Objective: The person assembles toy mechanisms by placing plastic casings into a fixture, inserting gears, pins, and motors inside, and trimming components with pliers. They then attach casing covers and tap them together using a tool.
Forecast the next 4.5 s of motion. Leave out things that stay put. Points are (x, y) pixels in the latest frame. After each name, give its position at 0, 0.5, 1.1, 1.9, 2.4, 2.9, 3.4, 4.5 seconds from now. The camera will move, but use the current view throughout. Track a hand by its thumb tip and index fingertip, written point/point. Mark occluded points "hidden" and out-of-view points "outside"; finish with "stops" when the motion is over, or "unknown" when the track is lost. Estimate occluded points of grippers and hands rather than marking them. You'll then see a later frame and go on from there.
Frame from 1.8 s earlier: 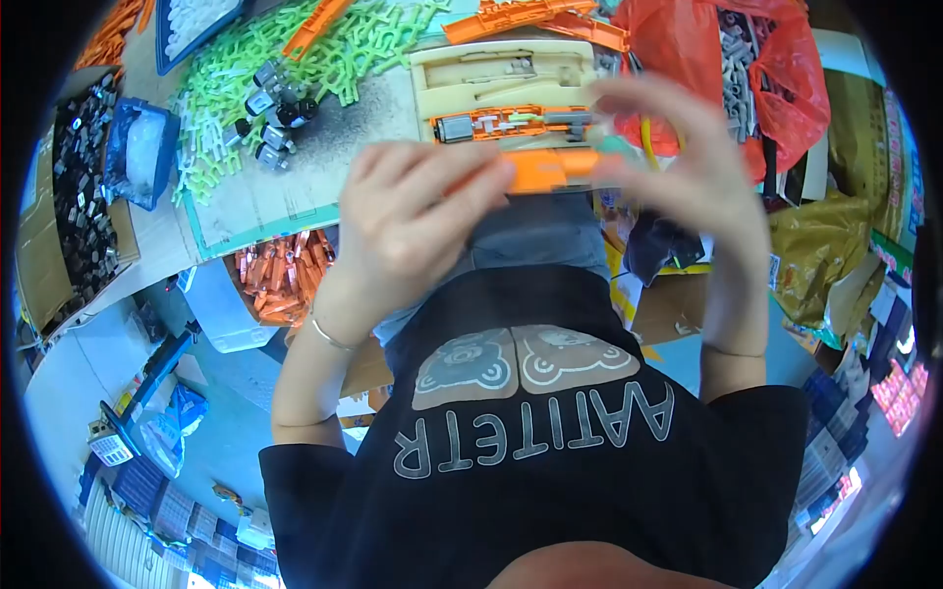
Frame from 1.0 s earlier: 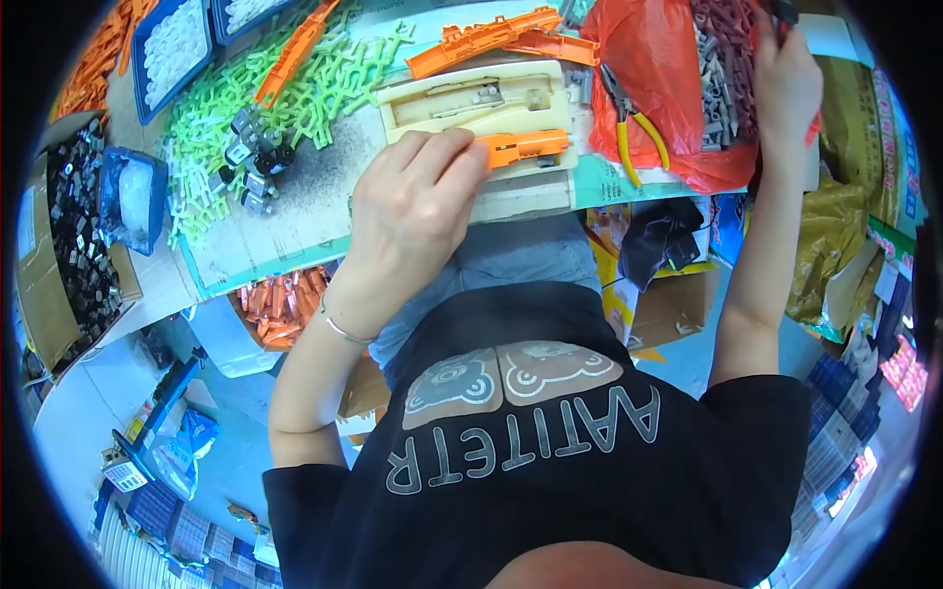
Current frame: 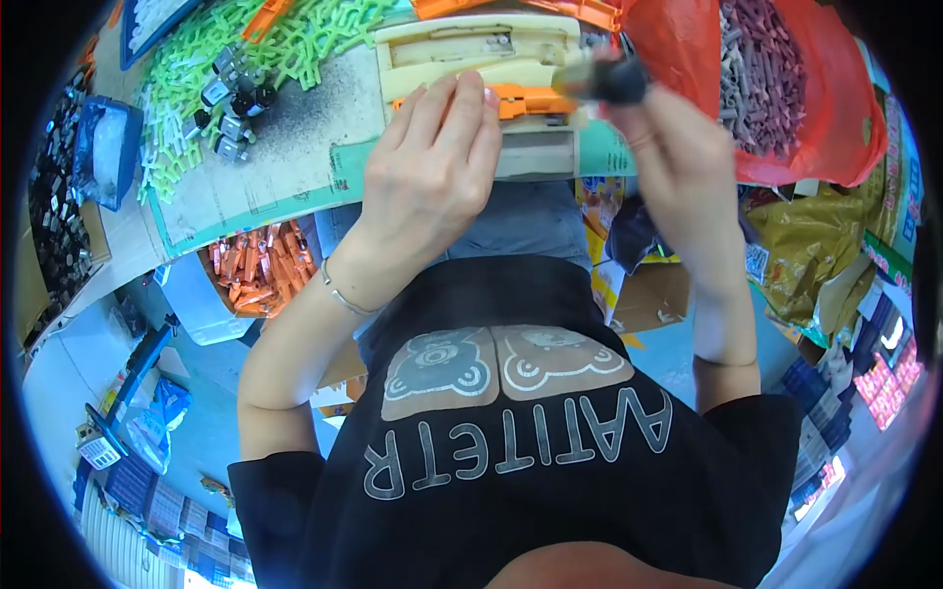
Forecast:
orange casing cover: (486, 102) (482, 106) (481, 97) (484, 104) (496, 70) (505, 99) (432, 78) hidden
orange casing with motor and gears: (495, 114) (495, 114) (492, 115) (487, 117) (501, 82) (511, 100) (442, 88) hidden
black-handled mallet: (622, 85) (502, 44) (464, 98) (747, 22) (744, 70) stops
yellow-handled pliers: (649, 96) (649, 96) (649, 96) (649, 96) (659, 84) (777, 94) (559, 102) (637, 77)
left hand: (474, 130)/(479, 98) (499, 181)/(501, 149) (496, 197)/(498, 188) (481, 171)/(499, 137) (480, 107)/(460, 55) (506, 88)/(507, 58) (452, 87)/(437, 36) (322, 309)/(319, 303)
right hand: (601, 103)/(586, 66) (519, 48)/(514, 34) (467, 123)/(453, 99) (749, 39)/(753, 11) (643, 128)/(661, 121) (746, 132)/(726, 136) (531, 196)/(574, 193) (629, 106)/(654, 102)

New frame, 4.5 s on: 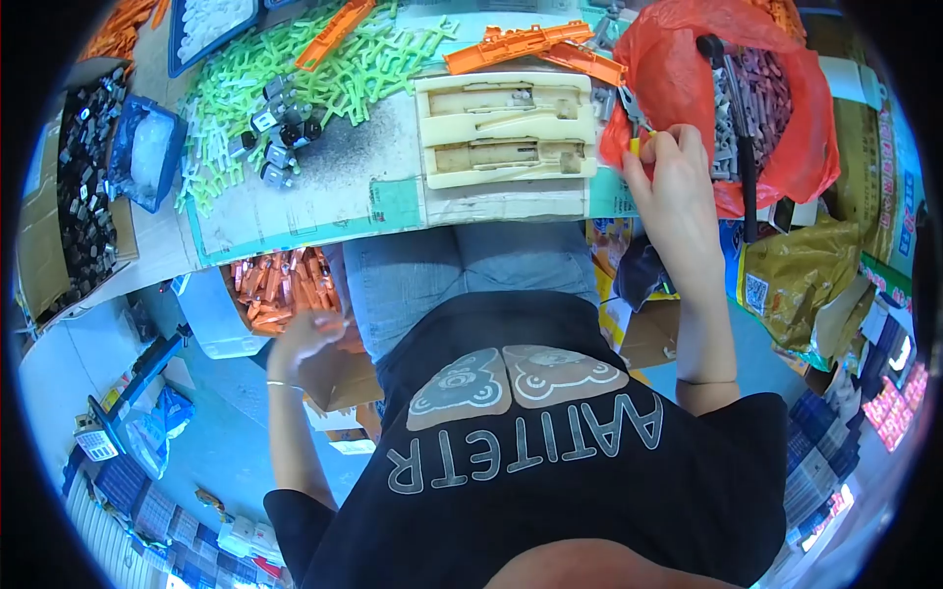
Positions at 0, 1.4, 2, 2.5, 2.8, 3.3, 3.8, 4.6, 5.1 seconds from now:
orange casing base: (517, 44) (502, 152) (496, 154) (507, 153) stops
small silver motor: hidden (329, 189) (455, 157) stops
small white gear: hidden hidden hidden hidden hidden hidden outside (471, 118) (492, 159)
thin metal pin: hidden hidden hidden hidden hidden hidden hidden (484, 113) (501, 159)
left hand: (343, 332)/(340, 327) (339, 202)/(319, 183) (446, 185)/(448, 165) outside outside outside outside (451, 119)/(447, 101) (472, 202)/(470, 176)
right hand: (632, 154)/(654, 150) (538, 169)/(539, 160) (540, 174)/(542, 158) (794, 553)/(825, 514) (826, 504)/(868, 426) outside outside (496, 111)/(506, 83) (519, 154)/(517, 148)

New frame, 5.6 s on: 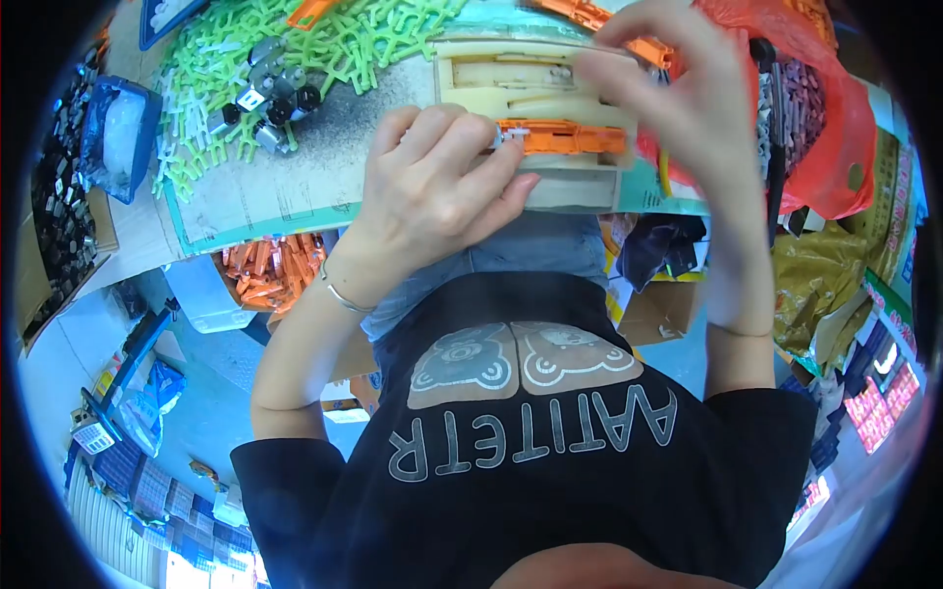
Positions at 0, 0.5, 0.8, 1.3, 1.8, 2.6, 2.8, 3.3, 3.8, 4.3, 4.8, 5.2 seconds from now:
small white gear: hidden hidden hidden outside outside (534, 141) stops
small white gear: hidden hidden hidden hidden hidden hidden hidden hidden hidden hidden outside (498, 5)
thin metal pin: hidden hidden hidden hidden hidden hidden hidden hidden hidden hidden outside (527, 9)
left hand: (513, 178)/(516, 149) outside outside outside outside (524, 201)/(535, 186) (536, 207)/(541, 176) (500, 188)/(503, 143) (325, 46)/(299, 15) outside outside (432, 2)/outside
right hand: (597, 68)/(600, 49) outside outside outside (565, 9)/(591, 6) (563, 163)/(557, 151) (557, 155)/(552, 142) (634, 97)/(639, 77) outside outside outside (559, 28)/(644, 58)

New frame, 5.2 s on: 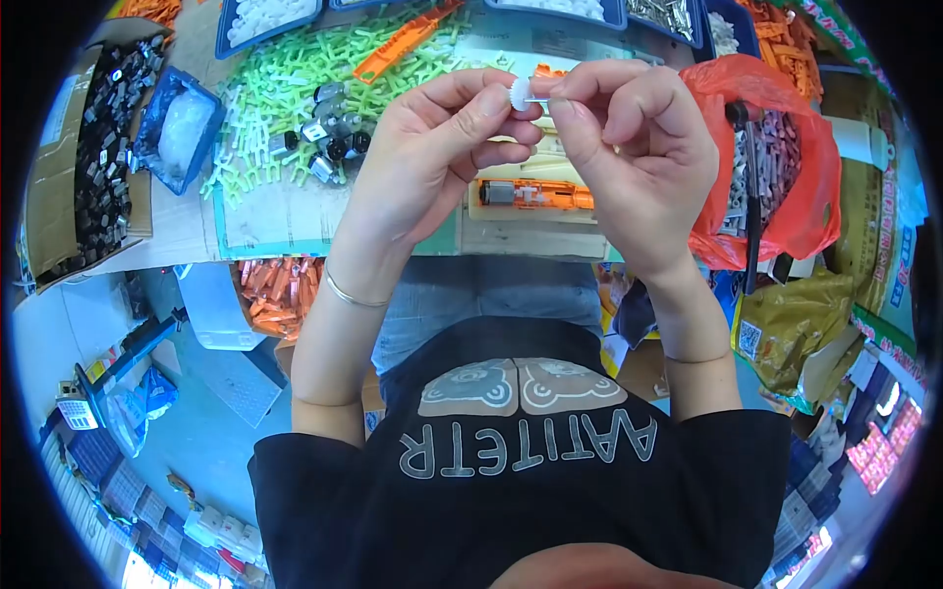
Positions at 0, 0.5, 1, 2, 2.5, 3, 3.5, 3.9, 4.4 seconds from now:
small white gear: (520, 94) (530, 115) (535, 185) (549, 192) (551, 193) (547, 195) (550, 196) (550, 196) hidden
thin metal pin: (538, 100) (539, 118) (543, 189) hidden hidden hidden hidden hidden hidden
left hand: (479, 89)/(518, 79) (493, 108)/(529, 98) (526, 198)/(538, 169) (518, 229)/(547, 201) (520, 237)/(542, 206) (530, 242)/(549, 208) (417, 133)/(412, 118) (410, 137)/(406, 98) (234, 164)/(226, 149)
right hand: (558, 113)/(609, 132) (542, 137)/(583, 146) (570, 197)/(563, 182) (568, 215)/(572, 202) (567, 192)/(566, 181) (561, 213)/(556, 193) (653, 111)/(652, 89) (670, 156)/(659, 133) (654, 159)/(654, 139)

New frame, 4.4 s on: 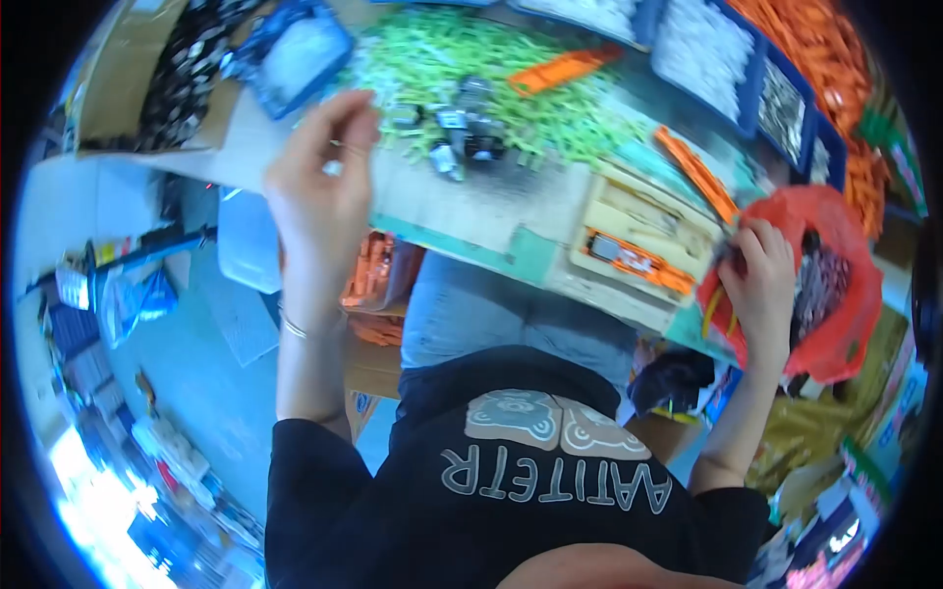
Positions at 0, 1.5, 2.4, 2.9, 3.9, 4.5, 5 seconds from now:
orange casing cover: (563, 69) (563, 69) (563, 69) (563, 69) (563, 69) (579, 65) (639, 224)
green plastic lever: hidden (599, 174) (639, 262) (655, 269) stops
gray plastic sleeve: hidden (671, 212) (690, 300) (692, 292) (689, 290) (695, 299) (695, 299)
left hand: (369, 116)/(365, 97) (551, 165)/(559, 133) (618, 266)/(633, 244) (621, 280)/(642, 270) (622, 275)/(648, 264) (557, 76)/(552, 54) (627, 224)/(629, 183)
right hand: (735, 262)/(742, 245) (681, 223)/(689, 204) (669, 315)/(698, 283) (680, 307)/(698, 286) (689, 299)/(696, 282) (738, 288)/(740, 274) (704, 242)/(709, 217)

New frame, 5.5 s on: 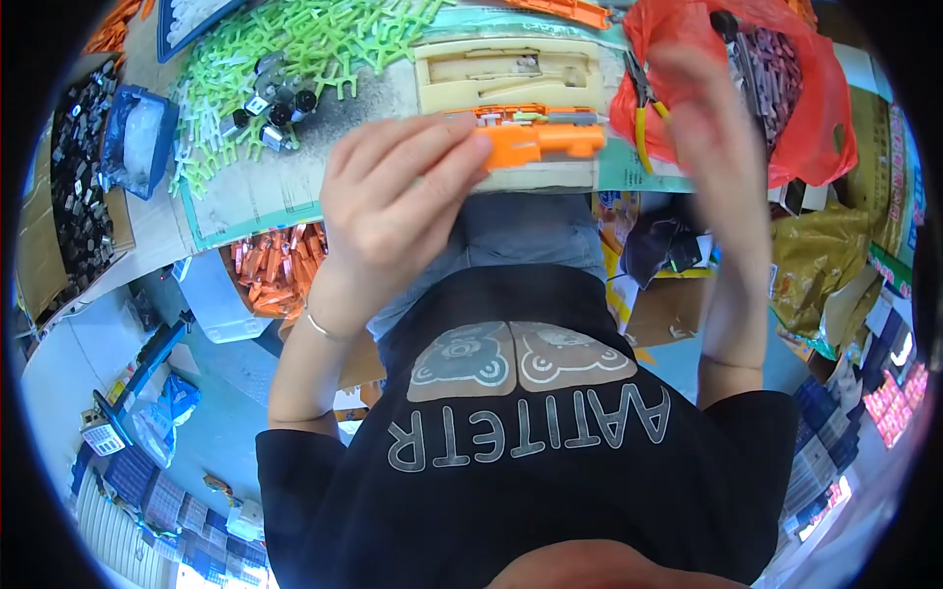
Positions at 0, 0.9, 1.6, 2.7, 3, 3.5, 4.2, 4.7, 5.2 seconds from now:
black-handled mallet: (746, 85) (766, 37) (688, 123) (508, 95) (469, 139) outside (765, 80) stops
yellow-handled pliers: (645, 103) (645, 103) (645, 103) (645, 103) (645, 103) (645, 103) (640, 105) (643, 87) (530, 143)
orange casing base: (519, 116) (519, 116) (519, 116) (519, 116) (519, 116) (519, 116) (515, 101) (479, 103) (447, 114)
orange casing cover: (523, 144) (531, 118) (531, 119) (506, 119) (451, 122) (505, 122) (516, 92) (471, 91) (428, 106)
gray plastic sleeve: (572, 118) (572, 118) (572, 118) hidden hidden hidden (568, 70) (510, 56) (446, 89)
left hand: (473, 174)/(488, 143) (507, 140)/(519, 110) (506, 145)/(515, 117) (512, 200)/(510, 198) (516, 208)/(517, 198) (504, 194)/(518, 181) (537, 117)/(518, 64) (502, 93)/(504, 57) (438, 115)/(426, 73)
right hand: (666, 93)/(660, 63) (760, 41)/(760, 36) (652, 132)/(640, 89) (517, 119)/(511, 103) (477, 151)/(469, 126) outside (645, 143)/(664, 145) (658, 158)/(666, 163) (529, 207)/(561, 203)

